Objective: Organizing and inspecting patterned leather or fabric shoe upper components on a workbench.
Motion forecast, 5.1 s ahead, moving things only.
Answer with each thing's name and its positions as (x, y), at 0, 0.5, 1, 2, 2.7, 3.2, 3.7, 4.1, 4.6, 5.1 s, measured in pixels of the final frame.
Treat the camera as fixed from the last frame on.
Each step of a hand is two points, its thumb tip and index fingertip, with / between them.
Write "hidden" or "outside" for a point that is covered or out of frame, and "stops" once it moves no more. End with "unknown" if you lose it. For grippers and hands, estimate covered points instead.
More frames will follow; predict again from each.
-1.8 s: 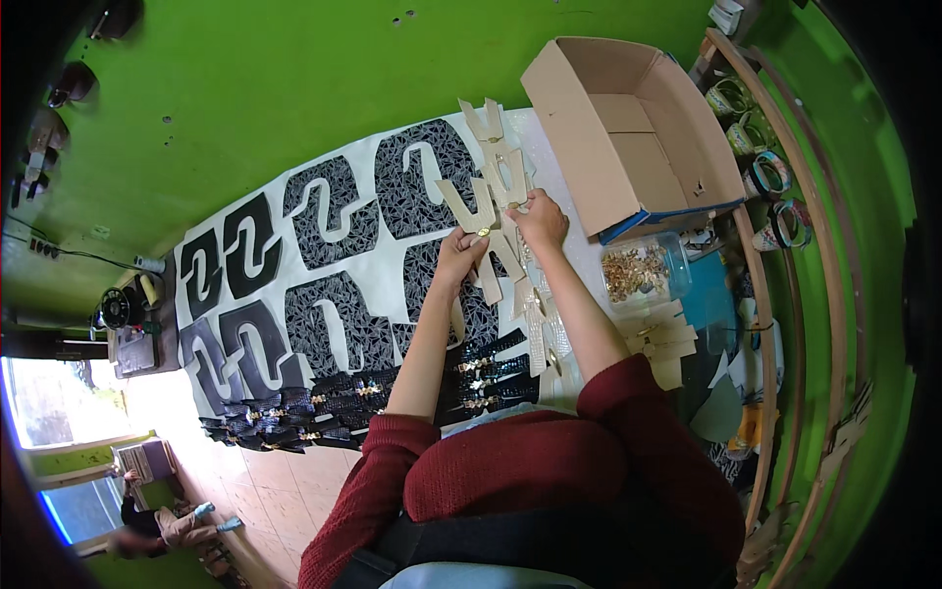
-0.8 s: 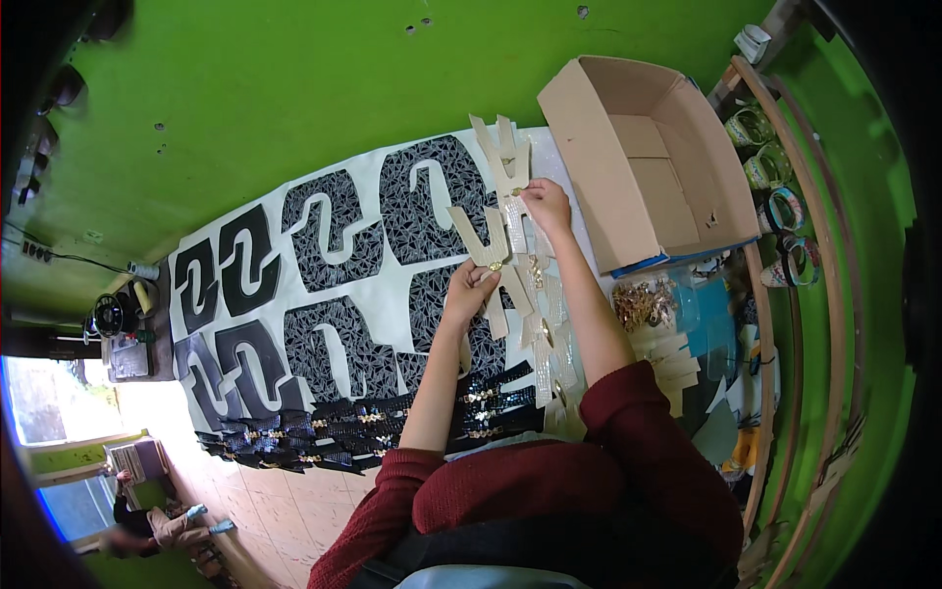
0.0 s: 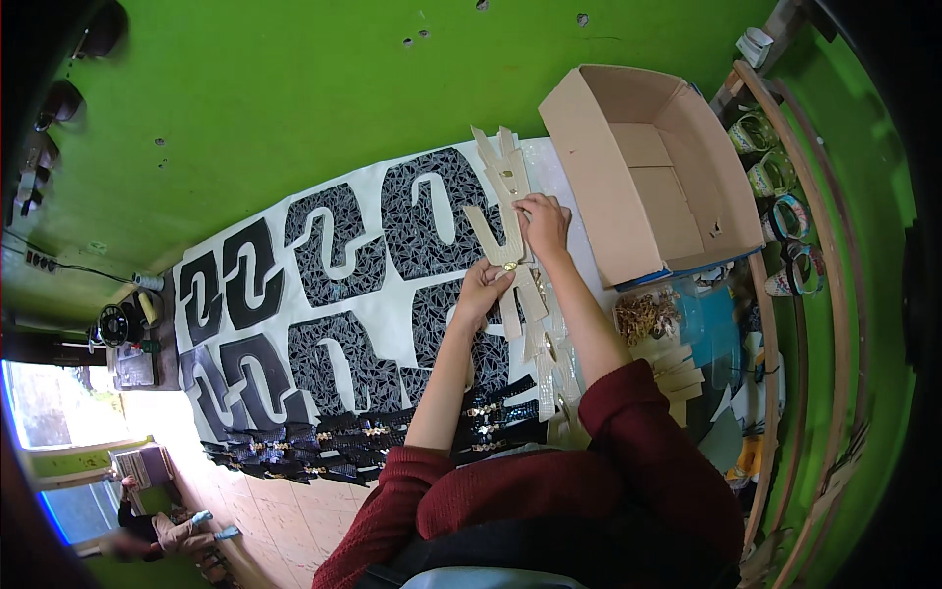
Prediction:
beige H-shaped shoe upper with gold clasp: (509, 267) (510, 260) (534, 251) (530, 245) stops
left hand: (513, 275)/(512, 260) (514, 267)/(512, 253) (531, 261)/(525, 241) (521, 254)/(504, 230) (529, 264)/(525, 233) (528, 262)/(520, 232) (530, 272)/(519, 240) (574, 356)/(574, 328) (615, 393)/(613, 372) (616, 383)/(622, 376)
right hand: (519, 214)/(516, 206) (545, 212)/(542, 206) (541, 254)/(541, 247) (535, 244)/(541, 241) (538, 262)/(532, 237) (544, 257)/(534, 235) (542, 268)/(538, 247) (601, 359)/(598, 346) (659, 385)/(668, 364) (660, 381)/(670, 359)

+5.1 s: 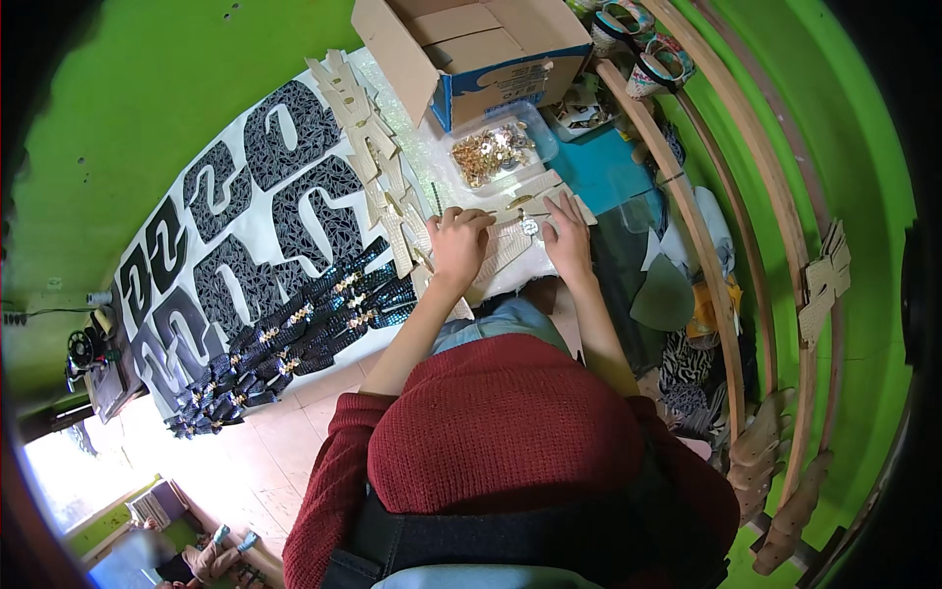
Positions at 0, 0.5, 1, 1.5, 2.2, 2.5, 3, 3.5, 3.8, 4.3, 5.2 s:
beige H-shaped shoe upper with long gold ornament: (520, 203) (493, 203) (413, 203) (383, 170) stops
left hand: (484, 230)/(490, 222) (469, 228)/(472, 214) (381, 192)/(346, 163) (380, 178)/(373, 167) (380, 186)/(364, 170) (379, 187)/(360, 168) (386, 186)/(377, 160) (388, 185)/(375, 154) (384, 189)/(372, 159) (386, 191)/(372, 166) (389, 211)/(385, 182)
right hand: (546, 224)/(548, 197) (509, 217)/(515, 187) (424, 210)/(423, 195) (384, 158)/(388, 151) (389, 166)/(398, 152) (392, 169)/(404, 163) (390, 180)/(385, 158) (400, 157)/(386, 145) (404, 170)/(386, 152) (405, 180)/(393, 166) (424, 199)/(406, 179)

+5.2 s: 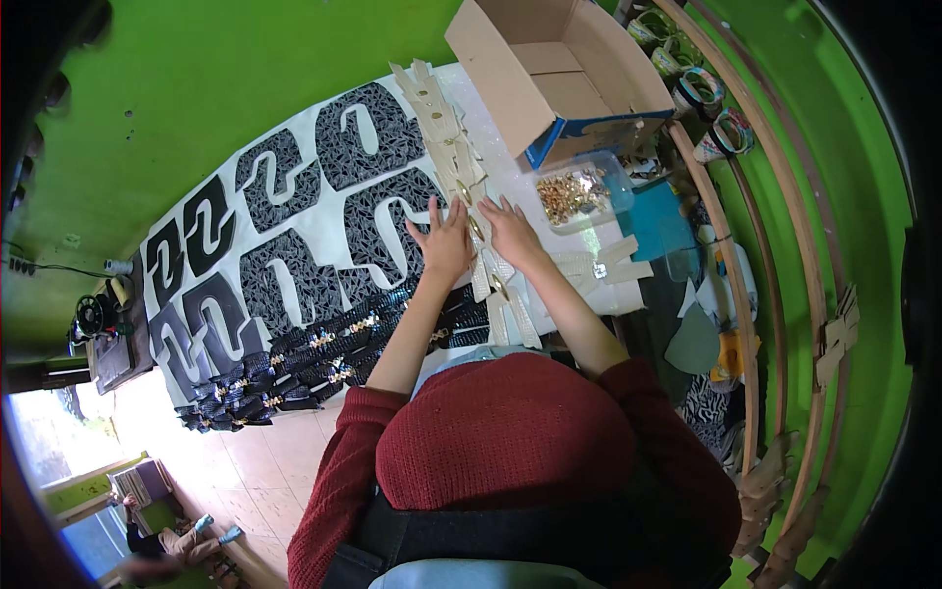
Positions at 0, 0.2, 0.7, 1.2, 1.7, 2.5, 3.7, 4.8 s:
beige H-shaped shoe upper with round silver buckle: (599, 271) (599, 271) (599, 271) (601, 275) (597, 261) (481, 260) (472, 239) (470, 251)
left hand: (463, 232)/(462, 203) (453, 221)/(458, 202) (567, 289)/(565, 261) (569, 289)/(564, 267) (509, 233)/(498, 224) (472, 261)/(465, 248) (447, 237)/(451, 229) (470, 261)/(467, 248)
right hand: (498, 225)/(482, 202) (503, 219)/(491, 205) (606, 265)/(604, 248) (599, 282)/(599, 260) (585, 281)/(586, 256) (481, 264)/(480, 254) (495, 247)/(493, 243) (486, 248)/(483, 232)

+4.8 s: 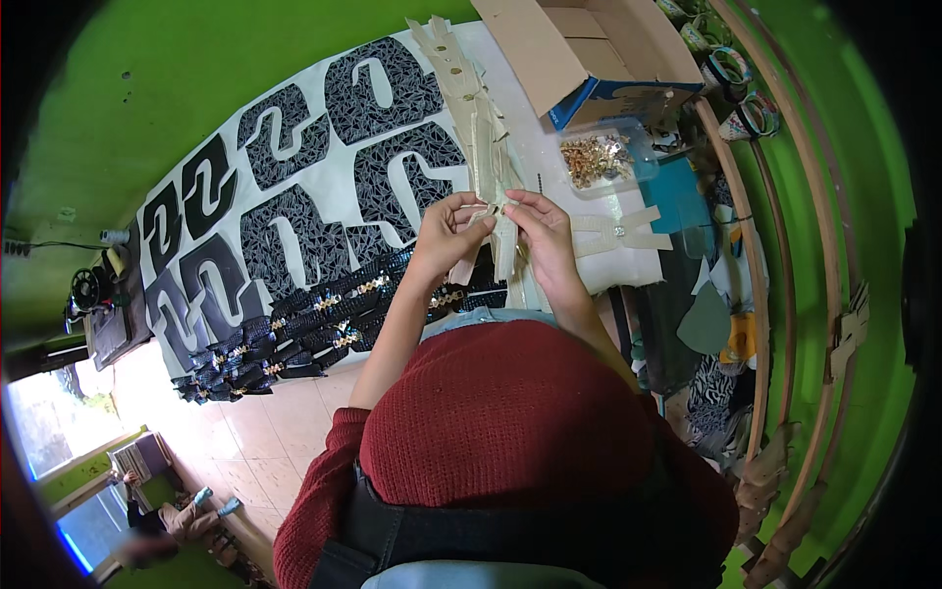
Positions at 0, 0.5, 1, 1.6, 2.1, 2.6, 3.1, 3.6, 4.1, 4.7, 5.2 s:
beige H-shaped shoe upper with long gold ornament: (487, 147) (487, 147) (487, 147) (487, 147) (487, 147) (487, 147) (487, 147) (484, 150) (484, 137) (466, 186) (475, 187)
beige H-shaped shoe upper with round silver buckle: (493, 209) (491, 209) (488, 211) (488, 210) (490, 211) (485, 209) (475, 201) (450, 204) (444, 199) (435, 203) (433, 202)
left hand: (491, 221)/(487, 207) (489, 220)/(487, 207) (493, 219)/(490, 206) (491, 221)/(488, 205) (494, 220)/(490, 207) (481, 215)/(460, 185) (462, 196)/(469, 194) (453, 207)/(425, 185) (471, 163)/(461, 153) (458, 182)/(464, 177) (472, 188)/(473, 179)
right hand: (508, 208)/(505, 191) (498, 215)/(502, 190) (497, 210)/(502, 186) (497, 212)/(499, 190) (497, 212)/(502, 188) (501, 215)/(497, 189) (483, 205)/(480, 211) (488, 163)/(496, 148) (495, 160)/(505, 138) (487, 201)/(485, 187) (488, 197)/(492, 187)

